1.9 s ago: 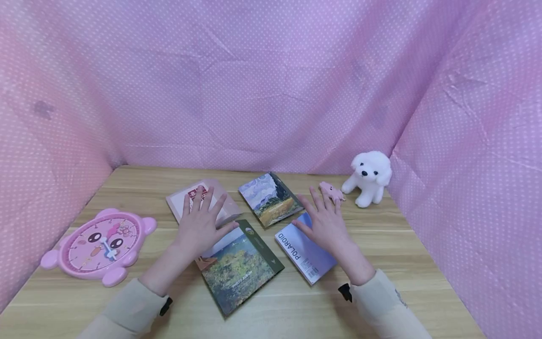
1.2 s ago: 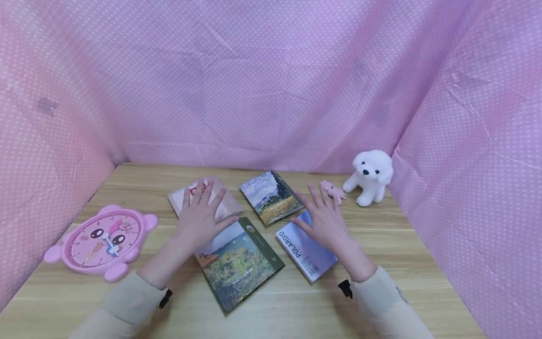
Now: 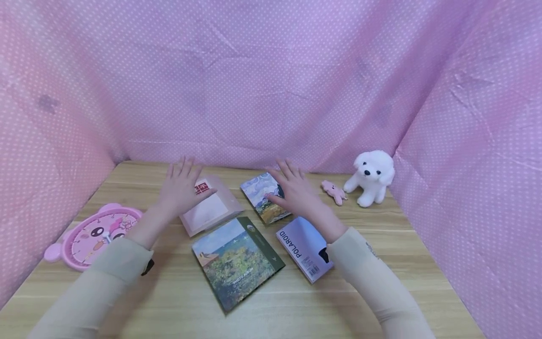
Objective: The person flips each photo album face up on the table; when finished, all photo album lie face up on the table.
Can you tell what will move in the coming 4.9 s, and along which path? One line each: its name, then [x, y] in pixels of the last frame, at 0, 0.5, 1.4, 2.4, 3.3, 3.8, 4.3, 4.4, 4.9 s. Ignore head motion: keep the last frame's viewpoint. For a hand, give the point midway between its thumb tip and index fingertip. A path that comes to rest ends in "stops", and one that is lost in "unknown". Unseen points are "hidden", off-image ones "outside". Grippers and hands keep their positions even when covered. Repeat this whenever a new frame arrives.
pale pink photo album with red characters: [206, 203] [206, 203] [206, 203] [205, 203] [207, 198] [212, 192] [217, 185] stops
left hand: [204, 176] [201, 176] [197, 187] [195, 191] [198, 176] [197, 167] [196, 161] stops
right hand: [263, 182] [238, 185] [224, 206] [224, 203] [223, 194] [225, 189] [225, 184] stops

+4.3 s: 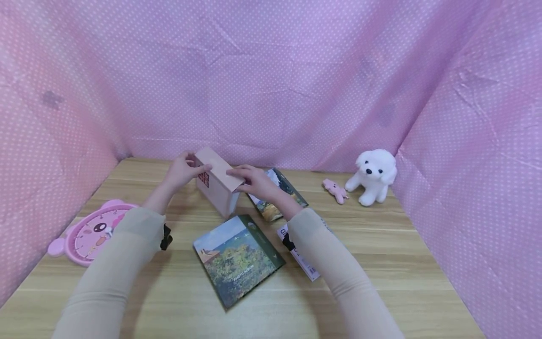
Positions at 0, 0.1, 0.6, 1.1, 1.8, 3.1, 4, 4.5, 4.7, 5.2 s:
pale pink photo album with red characters: [218, 183] [219, 183] [218, 180] [214, 181] [207, 187] [209, 199] stops
left hand: [198, 159] [198, 158] [196, 158] [193, 160] [187, 164] [182, 183] [180, 195] [188, 185] [196, 180] [227, 176]
right hand: [226, 182] [226, 181] [222, 181] [223, 183] [214, 197] [222, 209] [221, 211] [230, 198] [239, 193] [264, 187]

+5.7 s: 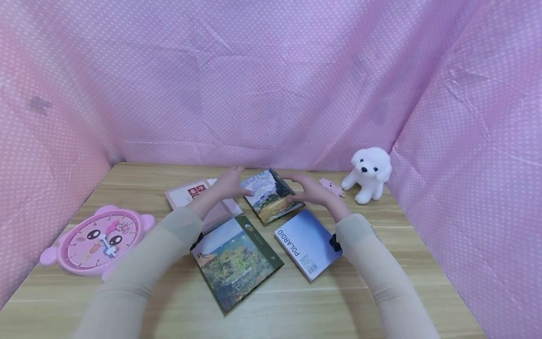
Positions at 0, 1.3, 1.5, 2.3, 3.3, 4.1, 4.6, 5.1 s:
photo album with wheat field and clouds painting: [271, 196] [271, 195] [271, 196] [273, 194] [273, 191] [273, 186] stops
left hand: [247, 179] [256, 189] [256, 189] [256, 183] [254, 177] [255, 164] stops
right hand: [283, 189] [291, 198] [291, 198] [293, 192] [289, 185] [286, 186] stops

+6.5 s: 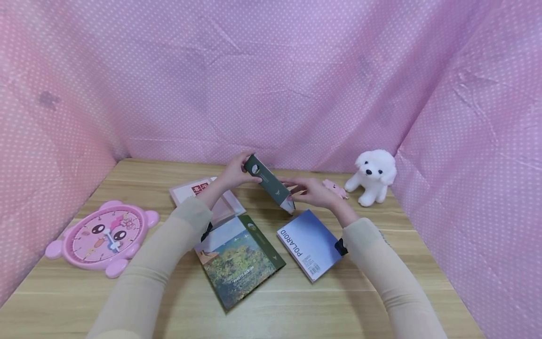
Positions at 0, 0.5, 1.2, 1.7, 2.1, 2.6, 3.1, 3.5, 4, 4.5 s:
photo album with wheat field and clouds painting: [270, 183] [271, 185] [276, 191] stops
left hand: [255, 165] [254, 170] [256, 176] [255, 181] [253, 183] [251, 187] [247, 183] [245, 183] [247, 198] [240, 221]
right hand: [282, 190] [282, 195] [285, 201] [285, 202] [285, 202] [285, 204] [289, 199] [291, 195] [284, 209] [274, 237]

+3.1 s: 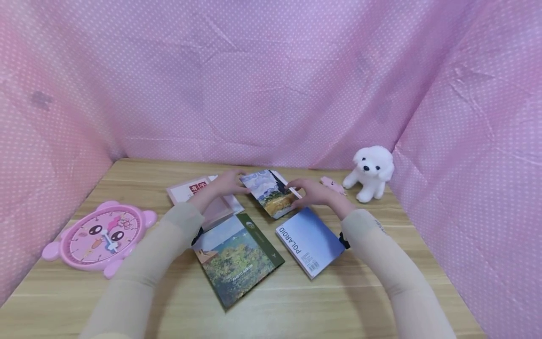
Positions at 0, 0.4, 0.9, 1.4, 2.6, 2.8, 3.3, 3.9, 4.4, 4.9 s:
green photo album with coastal garden painting: [237, 259] [237, 259] [237, 259] [237, 259] [237, 264] [237, 264] [239, 261] [245, 257] [253, 249] [260, 243]
left hand: [245, 182] [242, 182] [244, 197] [238, 220] [233, 233] [234, 233] [235, 227] [237, 223] [238, 217] [238, 214]
right hand: [287, 197] [289, 193] [282, 207] [272, 235] [264, 264] [264, 263] [265, 261] [271, 255] [273, 251] [274, 250]

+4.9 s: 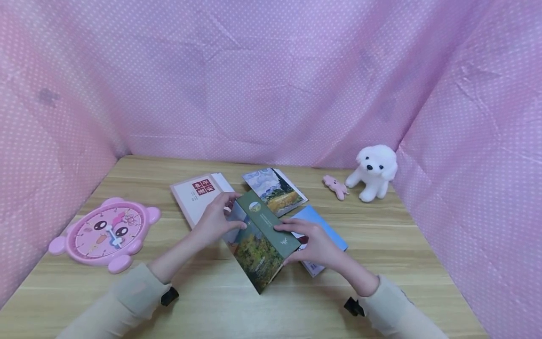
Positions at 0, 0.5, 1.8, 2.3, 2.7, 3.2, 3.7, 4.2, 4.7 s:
green photo album with coastal garden painting: [262, 241] [269, 232] [249, 238] [249, 245] [248, 253] [243, 260] stops
left hand: [241, 212] [243, 209] [229, 219] [226, 216] [221, 231] [217, 248] [214, 250] [213, 246] [234, 222]
right hand: [276, 248] [278, 244] [265, 260] [266, 265] [263, 269] [262, 272] [256, 274] [255, 274] [279, 255]

